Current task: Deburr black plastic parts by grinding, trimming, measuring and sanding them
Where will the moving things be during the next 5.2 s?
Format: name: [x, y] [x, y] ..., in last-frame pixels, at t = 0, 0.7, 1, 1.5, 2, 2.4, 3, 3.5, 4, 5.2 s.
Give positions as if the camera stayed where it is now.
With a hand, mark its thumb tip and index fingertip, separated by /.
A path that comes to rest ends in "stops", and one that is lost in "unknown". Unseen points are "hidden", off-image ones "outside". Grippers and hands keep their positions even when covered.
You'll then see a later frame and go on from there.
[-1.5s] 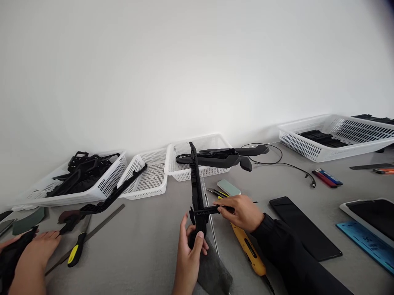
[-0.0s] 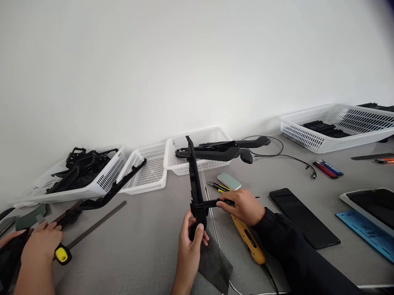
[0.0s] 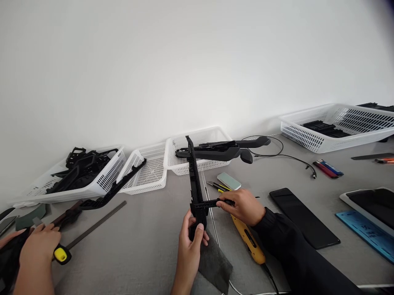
long black plastic trim part: [196, 190] [195, 190] [195, 189] [195, 188] [196, 188] [200, 191] [194, 189] [191, 185] [192, 187] [224, 214]
black caliper: [213, 203] [213, 203] [214, 203] [212, 208] [214, 204] [225, 179] [225, 183] [222, 228] [212, 219] [209, 217]
left hand: [200, 221]/[193, 209] [200, 221]/[191, 208] [201, 224]/[191, 209] [203, 224]/[188, 205] [202, 226]/[189, 206] [203, 225]/[191, 207] [195, 222]/[186, 208] [197, 223]/[185, 207] [196, 223]/[187, 207] [204, 239]/[206, 217]
right hand: [217, 201]/[220, 206] [217, 200]/[221, 206] [218, 200]/[220, 205] [217, 204]/[220, 209] [218, 201]/[220, 205] [229, 183]/[227, 184] [229, 189]/[223, 173] [213, 224]/[209, 216] [215, 216]/[207, 219] [213, 199]/[214, 206]

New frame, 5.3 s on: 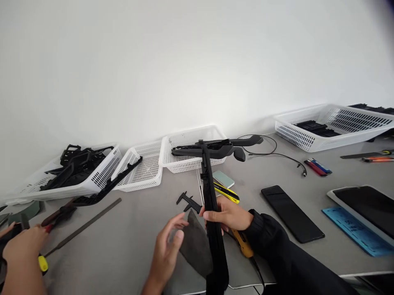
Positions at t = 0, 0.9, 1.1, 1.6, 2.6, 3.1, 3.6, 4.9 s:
long black plastic trim part: [212, 221] [191, 227] [192, 231] [197, 223] [196, 225] stops
yellow and black utility knife: [227, 193] [227, 193] [212, 186] [208, 180] [209, 179] [207, 177] [205, 179] [200, 188]
left hand: [179, 228]/[182, 215] [185, 173]/[192, 175] [187, 182]/[194, 181] [192, 185]/[201, 181] [195, 187]/[200, 179] [196, 187]/[202, 180] [194, 187]/[201, 180] [191, 186]/[193, 184]
right hand: [201, 215]/[201, 218] [209, 192]/[209, 191] [215, 185]/[215, 184] [215, 181]/[218, 178] [216, 182]/[213, 182] [216, 181]/[213, 181] [215, 184]/[212, 184] [211, 196]/[209, 198]

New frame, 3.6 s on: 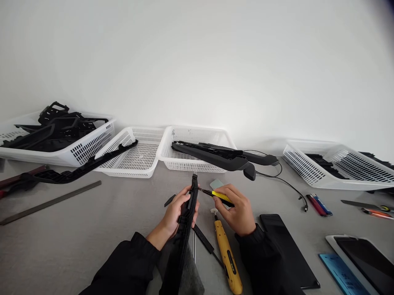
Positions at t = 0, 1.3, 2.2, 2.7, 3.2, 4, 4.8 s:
yellow and black utility knife: [222, 197] [213, 208] [214, 208] [213, 210] [214, 207] [215, 204] [216, 205]
left hand: [191, 193]/[198, 186] [188, 191]/[189, 188] [188, 190]/[186, 193] [189, 189]/[187, 194] unknown
right hand: [216, 196]/[211, 195] [207, 208]/[205, 210] [206, 208]/[204, 210] [206, 208]/[205, 210] [207, 207]/[206, 209] [209, 203]/[208, 205] [208, 208]/[207, 209]

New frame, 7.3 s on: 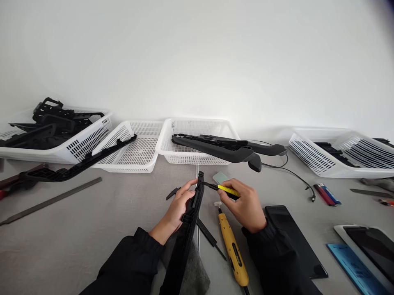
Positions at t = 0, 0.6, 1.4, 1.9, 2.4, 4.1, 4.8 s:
yellow and black utility knife: [229, 192] [228, 192] [224, 200] [219, 203] [228, 196] [229, 192] [218, 205]
left hand: [197, 190]/[200, 180] [197, 189]/[200, 181] [197, 189]/[199, 182] [196, 188]/[198, 181] [193, 187]/[197, 179] [193, 186]/[197, 181] [184, 179]/[189, 180]
right hand: [221, 188]/[221, 190] [220, 191]/[221, 194] [216, 198]/[216, 200] [213, 203]/[212, 205] [217, 197]/[217, 199] [219, 191]/[220, 193] [209, 204]/[211, 207]

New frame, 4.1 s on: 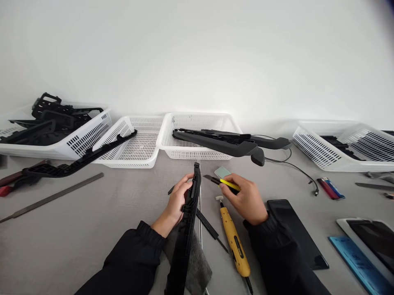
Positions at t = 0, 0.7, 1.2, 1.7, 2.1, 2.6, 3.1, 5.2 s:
long black plastic trim part: [187, 229] [192, 225] [197, 220] [208, 219] [206, 220] [202, 202] [201, 201] [188, 221]
yellow and black utility knife: [231, 186] [219, 199] [222, 202] [220, 228] [220, 238] [210, 240] [214, 242] [220, 201]
left hand: [194, 181]/[198, 175] [185, 174]/[190, 175] [189, 176]/[200, 185] [194, 180]/[194, 188] [194, 180]/[194, 189] [196, 180]/[195, 189] [198, 181]/[196, 189] [184, 174]/[192, 181]
right hand: [221, 185]/[221, 188] [211, 199]/[212, 202] [212, 194]/[219, 200] [204, 198]/[217, 209] [203, 199]/[218, 211] [201, 202]/[217, 214] [201, 203]/[219, 213] [208, 199]/[210, 201]

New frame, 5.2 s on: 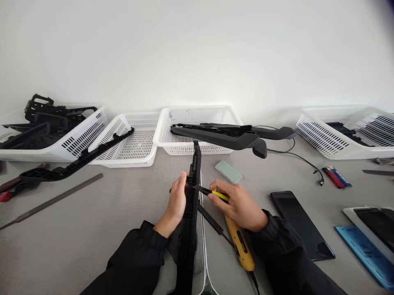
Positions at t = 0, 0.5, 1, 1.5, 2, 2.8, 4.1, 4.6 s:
yellow and black utility knife: [222, 197] [222, 195] [222, 199] [221, 201] [222, 202] [223, 204] [222, 206] [219, 210]
left hand: [184, 171]/[192, 178] [185, 172]/[192, 178] [186, 172]/[194, 178] [186, 171]/[193, 178] [187, 171]/[192, 182] [191, 172]/[190, 187] unknown
right hand: [209, 195]/[211, 197] [210, 194]/[214, 197] [210, 197]/[215, 200] [211, 200]/[215, 203] [213, 202]/[218, 205] [216, 204]/[221, 209] [213, 207]/[218, 211] [210, 214]/[214, 216]

